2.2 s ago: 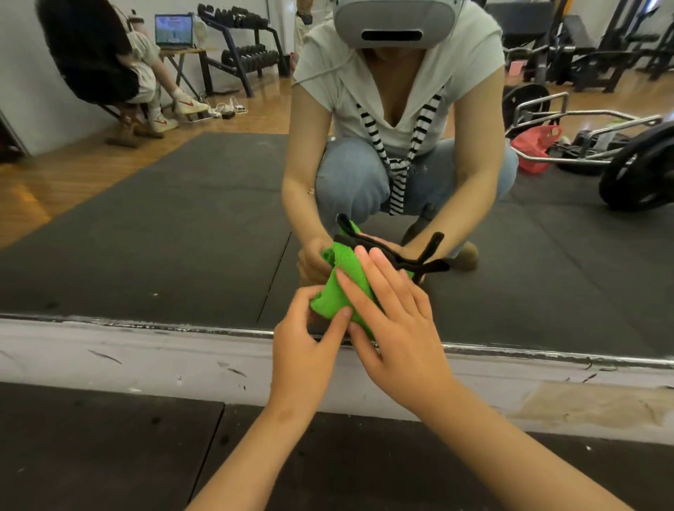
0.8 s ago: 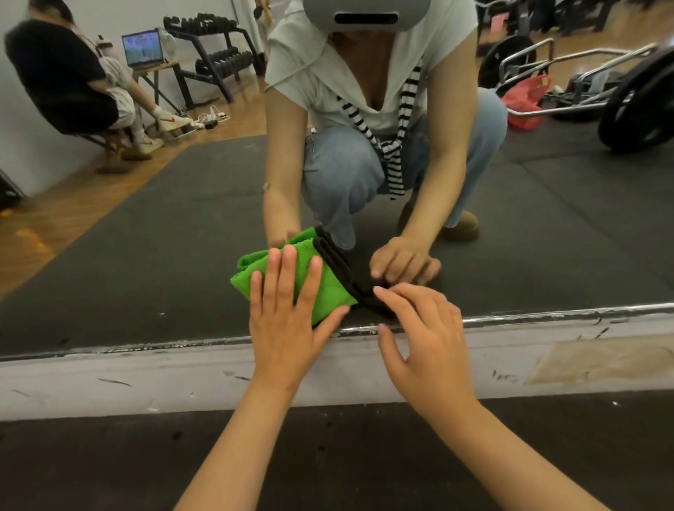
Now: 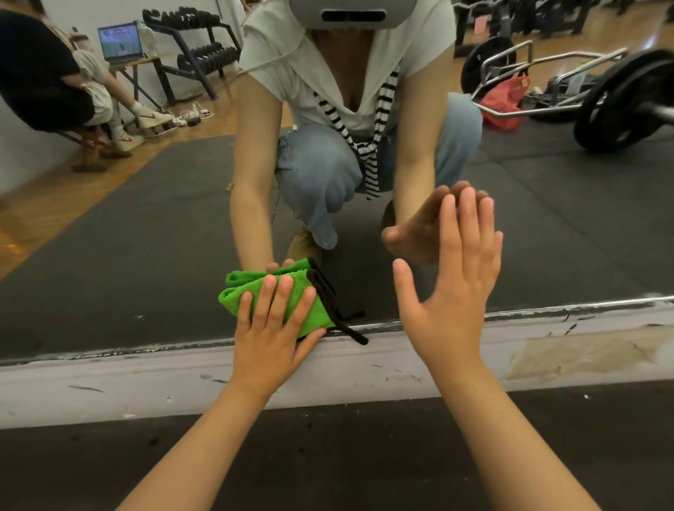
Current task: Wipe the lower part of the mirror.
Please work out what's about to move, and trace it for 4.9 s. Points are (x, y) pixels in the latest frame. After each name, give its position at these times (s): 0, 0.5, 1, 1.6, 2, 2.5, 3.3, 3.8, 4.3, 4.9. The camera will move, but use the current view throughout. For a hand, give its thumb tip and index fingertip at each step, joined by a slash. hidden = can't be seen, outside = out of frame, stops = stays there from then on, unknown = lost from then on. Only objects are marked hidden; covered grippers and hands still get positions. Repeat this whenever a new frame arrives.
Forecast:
green cloth with black trim: (280, 307) (290, 310) (295, 284) (263, 219) (288, 175) (264, 89) (305, 139) outside outside (349, 88)
left hand: (324, 323)/(307, 281) (307, 324)/(327, 294) (299, 291)/(331, 267) (265, 249)/(305, 198) (280, 199)/(330, 156) (285, 138)/(315, 47) (289, 170)/(349, 118) (307, 60)/outside outside (349, 142)/(408, 72)
right hand: (405, 255)/(457, 200) (405, 250)/(455, 199) (402, 248)/(451, 197) (412, 205)/(445, 149) (409, 205)/(443, 148) (404, 194)/(445, 135) (368, 156)/(434, 56) (372, 136)/(457, 52) (388, 122)/(456, 57) (433, 153)/(482, 65)

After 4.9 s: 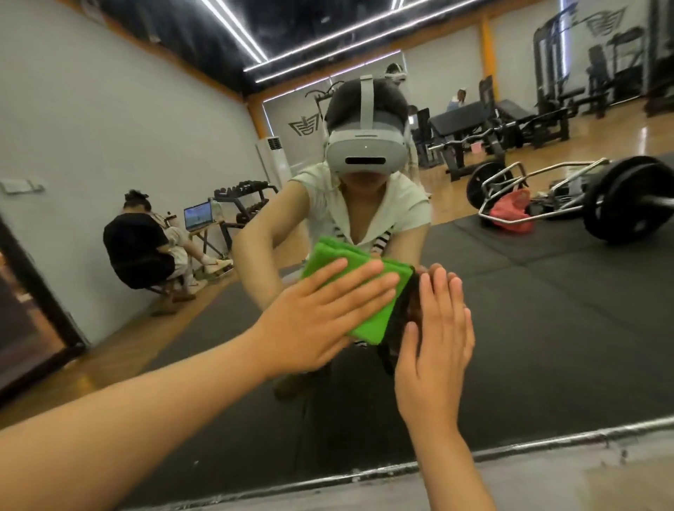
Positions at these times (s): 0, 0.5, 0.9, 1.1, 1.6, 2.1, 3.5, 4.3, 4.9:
green cloth with black trim: (355, 291) (331, 361) (318, 309) (260, 208) (283, 178) (289, 185) (323, 361) (340, 423) (312, 470)
left hand: (360, 321)/(389, 279) (322, 378)/(362, 352) (327, 333)/(347, 286) (297, 238)/(263, 173) (326, 215)/(311, 148) (315, 220)/(321, 155) (325, 385)/(354, 354) (318, 427)/(359, 423) (285, 481)/(333, 474)
right hand: (418, 323)/(434, 271) (409, 321)/(429, 272) (388, 312)/(433, 269) (386, 311)/(433, 268) (388, 313)/(434, 267) (388, 314)/(430, 268) (381, 323)/(427, 270) (379, 321)/(429, 274) (382, 331)/(428, 275)

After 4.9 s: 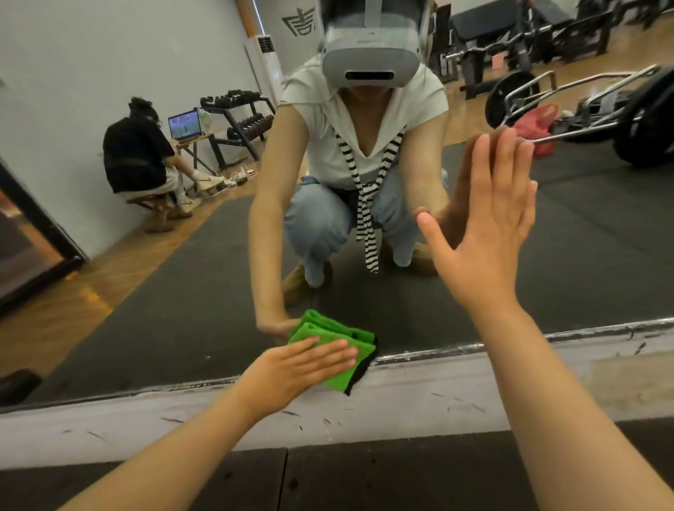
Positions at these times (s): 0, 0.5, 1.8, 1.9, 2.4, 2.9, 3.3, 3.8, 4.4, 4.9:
green cloth with black trim: (330, 355) (314, 354) (265, 195) (210, 89) outside outside outside outside (276, 232) (293, 307)
left hand: (303, 365)/(352, 358) (285, 361)/(332, 350) (254, 217)/(288, 175) (217, 141)/(213, 51) (174, 16)/outside (233, 39)/outside outside (232, 16)/outside (239, 259)/(285, 220) (259, 320)/(301, 305)
right hand: (422, 210)/(491, 138) (423, 211)/(489, 140) (426, 209)/(488, 133) (425, 210)/(485, 135) (424, 209)/(482, 135) (428, 203)/(485, 134) (290, 189)/(320, 93) (307, 221)/(317, 118) (340, 209)/(360, 111) (352, 223)/(368, 134)

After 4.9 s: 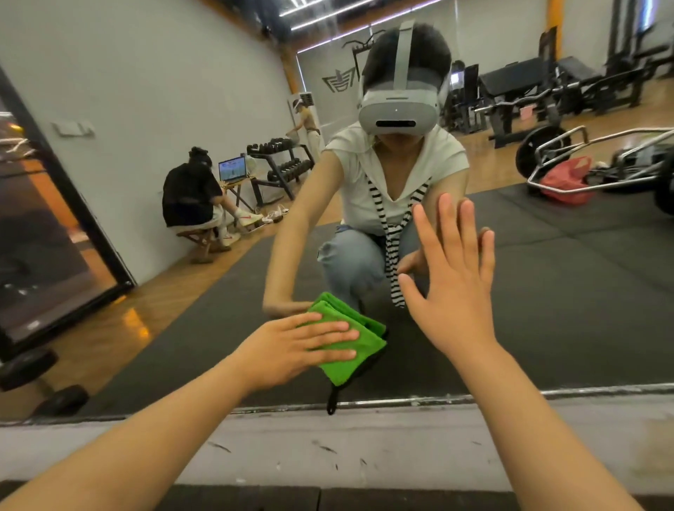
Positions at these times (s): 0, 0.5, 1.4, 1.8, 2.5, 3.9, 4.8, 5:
green cloth with black trim: (342, 340) (364, 380) (327, 395) (379, 375) (343, 327) (272, 24) (258, 15) (231, 0)
left hand: (312, 350)/(350, 339) (338, 395)/(372, 374) (340, 421)/(344, 378) (376, 392)/(389, 358) (355, 350)/(365, 312) (312, 54)/outside (299, 52)/outside (269, 43)/outside
right hand: (405, 270)/(423, 200) (399, 270)/(420, 198) (393, 264)/(425, 196) (392, 269)/(424, 201) (392, 270)/(423, 200) (391, 275)/(419, 197) (399, 251)/(418, 202) (401, 251)/(419, 202)

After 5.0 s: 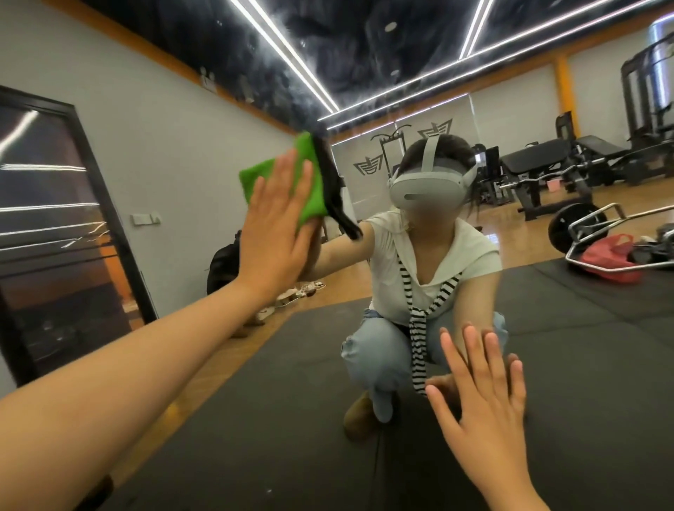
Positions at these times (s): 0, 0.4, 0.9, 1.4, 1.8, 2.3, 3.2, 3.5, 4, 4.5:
green cloth with black trim: (288, 184) (276, 201) (291, 245) (283, 242) (292, 249) (266, 210) (303, 347) (318, 388) (316, 475) (332, 474)
left hand: (314, 208)/(302, 156) (299, 225)/(281, 174) (316, 271)/(312, 224) (301, 264)/(293, 216) (305, 272)/(314, 230) (292, 233)/(273, 186) (332, 377)/(323, 332) (328, 417)/(336, 373) (337, 503)/(338, 459) (358, 494)/(338, 448)
right hand: (431, 376)/(446, 325) (433, 383)/(449, 325) (381, 369)/(389, 314) (356, 389)/(360, 320) (356, 392)/(360, 320) (357, 393)/(358, 323) (403, 391)/(409, 320) (409, 397)/(416, 326) (415, 417)/(414, 349) (405, 415)/(411, 351)

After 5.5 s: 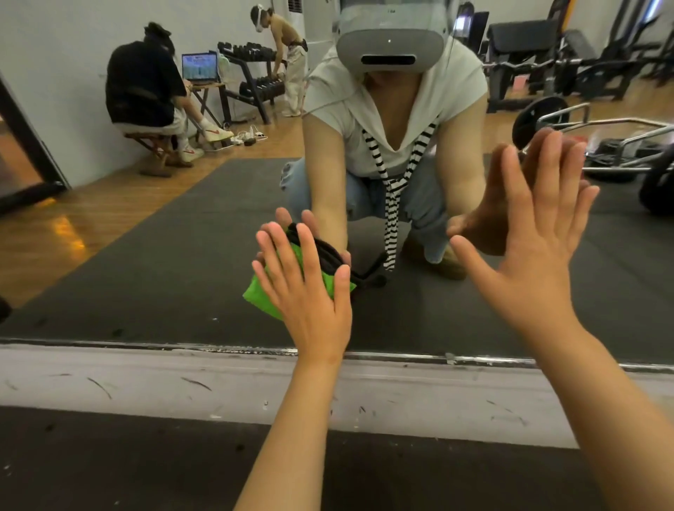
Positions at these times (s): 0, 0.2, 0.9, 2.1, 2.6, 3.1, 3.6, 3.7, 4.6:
green cloth with black trim: (298, 279) (296, 282) (283, 304) (255, 189) (270, 200) (250, 76) outside outside (105, 5)
left hand: (337, 258)/(290, 223) (340, 261)/(289, 228) (287, 282)/(244, 288) (280, 194)/(216, 164) (212, 189)/(140, 172) (177, 218)/(120, 211) (175, 216)/(114, 208) (172, 217)/(116, 209) (136, 229)/(80, 229)
right hand: (457, 232)/(515, 146) (452, 238)/(507, 159) (348, 160)/(316, 93) (258, 159)/(272, 159) (263, 225)/(224, 172) (236, 106)/(195, 34) outside outside (103, 74)/(39, 16)

